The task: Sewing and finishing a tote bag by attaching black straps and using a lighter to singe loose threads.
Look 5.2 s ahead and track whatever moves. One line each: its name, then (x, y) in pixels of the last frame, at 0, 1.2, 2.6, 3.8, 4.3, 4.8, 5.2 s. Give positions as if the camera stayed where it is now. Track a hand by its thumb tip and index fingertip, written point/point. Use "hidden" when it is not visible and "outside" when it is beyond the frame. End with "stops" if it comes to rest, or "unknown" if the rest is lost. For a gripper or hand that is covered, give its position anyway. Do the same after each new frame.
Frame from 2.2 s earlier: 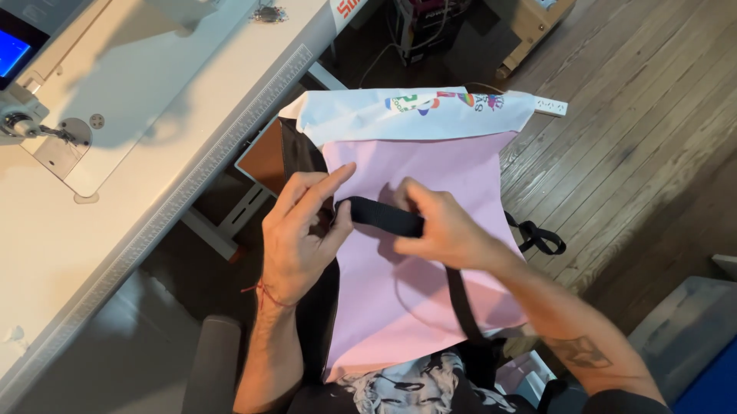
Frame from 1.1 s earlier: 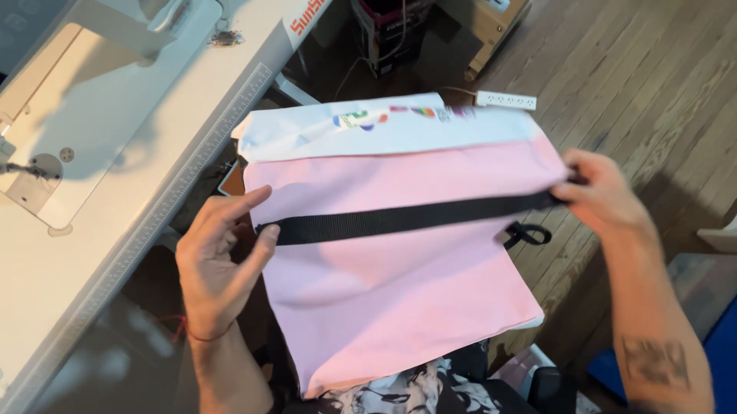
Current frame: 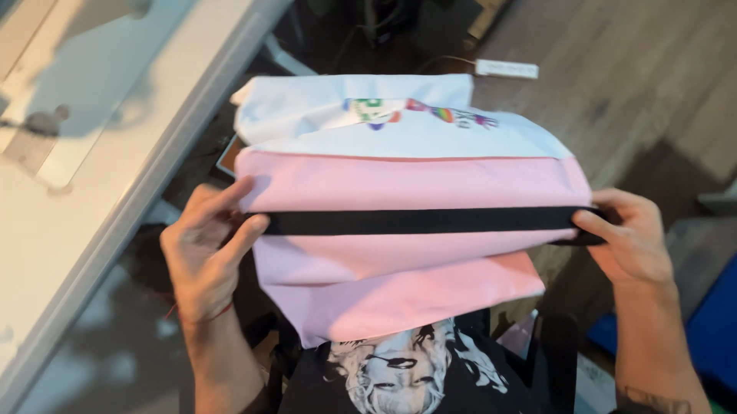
pink and white tote bag: (403, 213) (394, 223) (383, 195) (306, 211) (272, 221) (281, 224) (273, 214)
black webbing strap: (415, 221) (408, 224) (392, 181) (327, 216) (316, 239) (319, 226) (300, 200)
yellow-headed sewing pin: hidden hidden hidden hidden hidden outside (444, 181)
left hand: (270, 226)/(245, 182) (604, 168)/(550, 156) (516, 74)/outside (445, 206)/(447, 202) (415, 229)/(416, 219) (416, 206)/(425, 196) (409, 166)/(408, 159)
right hand: (582, 217)/(583, 207) (541, 234)/(547, 200) (547, 186)/(551, 175) (491, 12)/outside outside outside (453, 149)/(464, 142)

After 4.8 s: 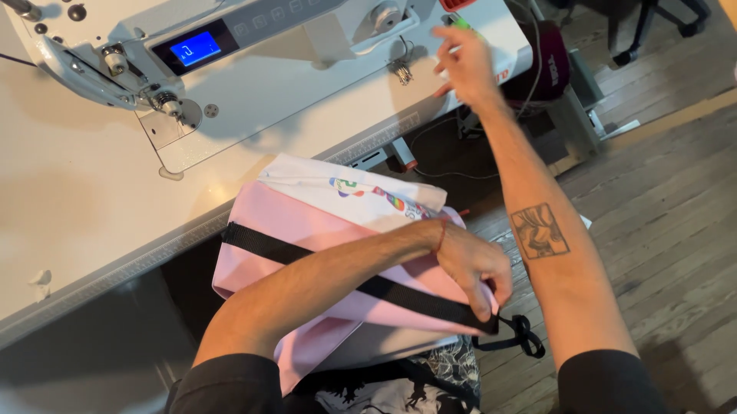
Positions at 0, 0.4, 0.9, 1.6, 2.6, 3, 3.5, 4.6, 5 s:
pink and white tote bag: (351, 270) (358, 268) (382, 287) (383, 289) (381, 288) (380, 286) (382, 289) (384, 292) (409, 282)
black webbing strap: (382, 289) (386, 266) (412, 276) (414, 278) (406, 280) (403, 279) (404, 279) (411, 276) (454, 261)
yellow-headed sewing pin: (435, 33) (526, 322) (511, 328) (510, 312) (497, 318) (490, 318) (492, 321) (521, 325) (556, 278)
left hand: (481, 320)/(487, 310) (492, 286)/(490, 276) (510, 299)/(506, 285) (514, 303)/(513, 287) (504, 309)/(509, 298) (493, 306)/(499, 303) (495, 308)/(509, 310) (507, 312)/(544, 297) (550, 270)/(593, 243)
right hand: (440, 54)/(432, 44) (545, 300)/(558, 300) (503, 328)/(519, 332) (502, 313)/(518, 318) (486, 324)/(502, 327) (481, 322)/(499, 329) (484, 322)/(507, 317) (487, 314)/(518, 317) (480, 299)/(504, 278)

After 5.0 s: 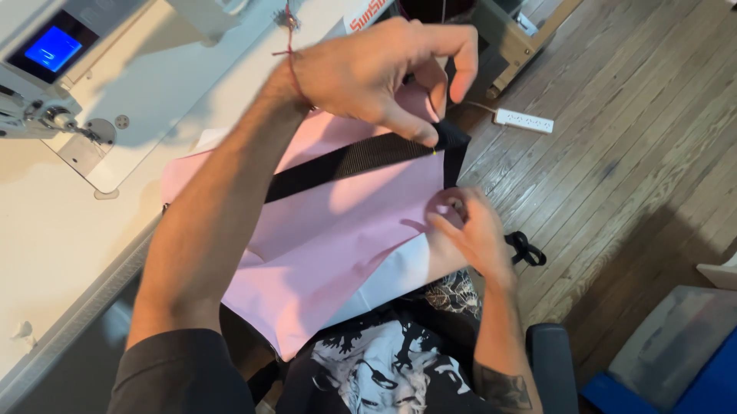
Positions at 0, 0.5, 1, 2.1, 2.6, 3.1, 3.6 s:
pink and white tote bag: (334, 219) (485, 131) (559, 177) (438, 213) (429, 220) (382, 196) (369, 207)
black webbing strap: (334, 167) (379, 145) (445, 114) (439, 207) (580, 169) (546, 190) (520, 132)
yellow-headed sewing pin: (434, 147) hidden hidden hidden hidden (316, 285) (317, 339)
right hand: (427, 220)/(444, 192) (660, 194)/(699, 187) unknown

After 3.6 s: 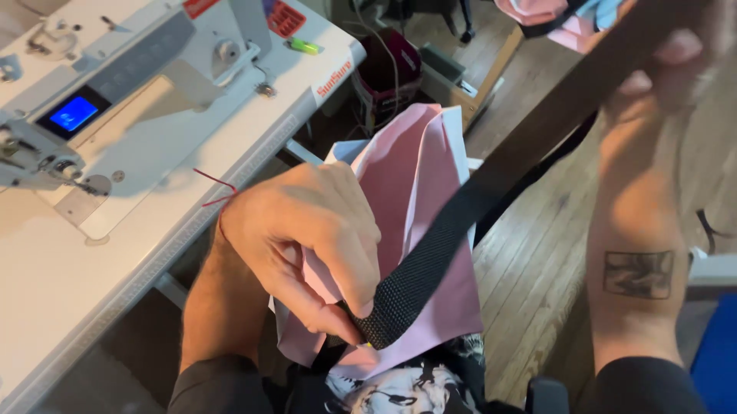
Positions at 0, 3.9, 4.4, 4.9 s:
black webbing strap: (495, 184) (483, 144) (475, 185) (450, 191)
yellow-headed sewing pin: (367, 344) (316, 155) (306, 147) (297, 139)
right hand: (554, 21)/(525, 34) (501, 238)/(517, 203) (484, 183)/(518, 152) (486, 225)/(484, 146)

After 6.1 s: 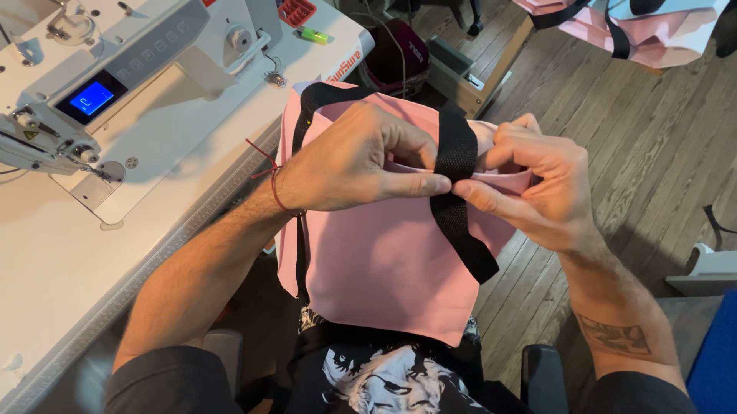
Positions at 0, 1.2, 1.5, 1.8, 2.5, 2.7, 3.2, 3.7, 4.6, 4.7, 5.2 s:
pink and white tote bag: (389, 230) (321, 212) (306, 209) (275, 202) (266, 210) (265, 206) (300, 211) (303, 207) (311, 213) stops
black webbing strap: (453, 178) (443, 235) (421, 206) (388, 192) (383, 189) (374, 178) (347, 143) (354, 143) (356, 150) (356, 150) (353, 161)
yellow-headed sewing pin: (307, 122) (329, 213) (321, 216) (281, 195) (259, 190) (233, 181) (216, 152) (242, 143) (251, 150) (250, 151) (256, 153)
sewing pin: hidden hidden hidden hidden (268, 69) (284, 50) (315, 91) (372, 167) (369, 173) (376, 174) (372, 187)
left hand: (441, 191)/(431, 182) (434, 339)/(418, 332) (402, 320)/(403, 314) (393, 281)/(380, 283) (391, 264)/(372, 268) (379, 237)/(363, 242) (351, 169)/(334, 173) (355, 172)/(348, 173) (353, 179)/(350, 164) (356, 183)/(355, 167) (353, 194)/(353, 178)
right hand: (458, 194)/(486, 180) (319, 72)/(315, 62) (301, 91)/(290, 86) (294, 91)/(288, 88) (280, 80)/(274, 77) (287, 52)/(283, 48) (424, 146)/(433, 136) (378, 173)/(390, 168) (370, 174)/(382, 172) (382, 174)/(393, 165) (378, 181)/(388, 157)

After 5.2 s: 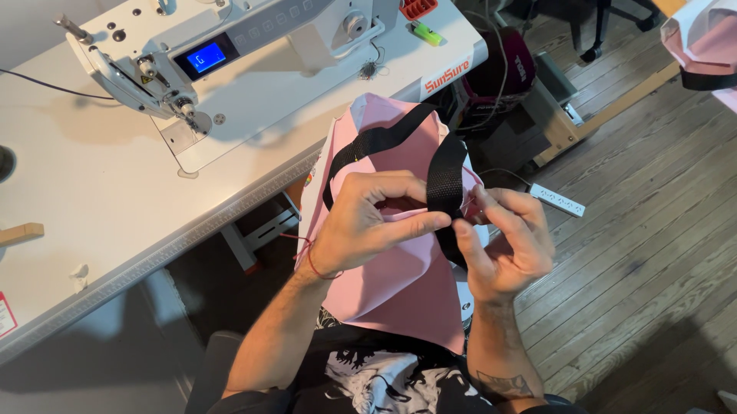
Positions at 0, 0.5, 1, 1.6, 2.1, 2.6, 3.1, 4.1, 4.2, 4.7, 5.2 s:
pink and white tote bag: (391, 230) (391, 230) (390, 227) (399, 233) (404, 216) (445, 209) (593, 319) (474, 315) (471, 314) (473, 315) (479, 317)
black webbing strap: (446, 190) (446, 190) (448, 189) (455, 195) (462, 222) (501, 201) (647, 255) (498, 268) stops
yellow-headed sewing pin: (355, 155) (357, 158) (358, 160) hidden hidden hidden hidden outside outside outside outside
sewing pin: (456, 220) (451, 224) (443, 219) (465, 156) (480, 109) hidden hidden (424, 210) (422, 210) (427, 211) hidden
left hand: (439, 224)/(441, 207) (430, 223)/(436, 216) (430, 223)/(442, 210) (453, 174)/(424, 114) (472, 110)/(446, 75) (499, 111)/(493, 94) (484, 107)/(482, 92) (422, 216)/(410, 199) stops
right hand: (465, 216)/(483, 195) (454, 221)/(475, 190) (452, 218)/(464, 207) (455, 250)/(479, 205) (468, 336)/(435, 326) (513, 306)/(488, 311) unknown

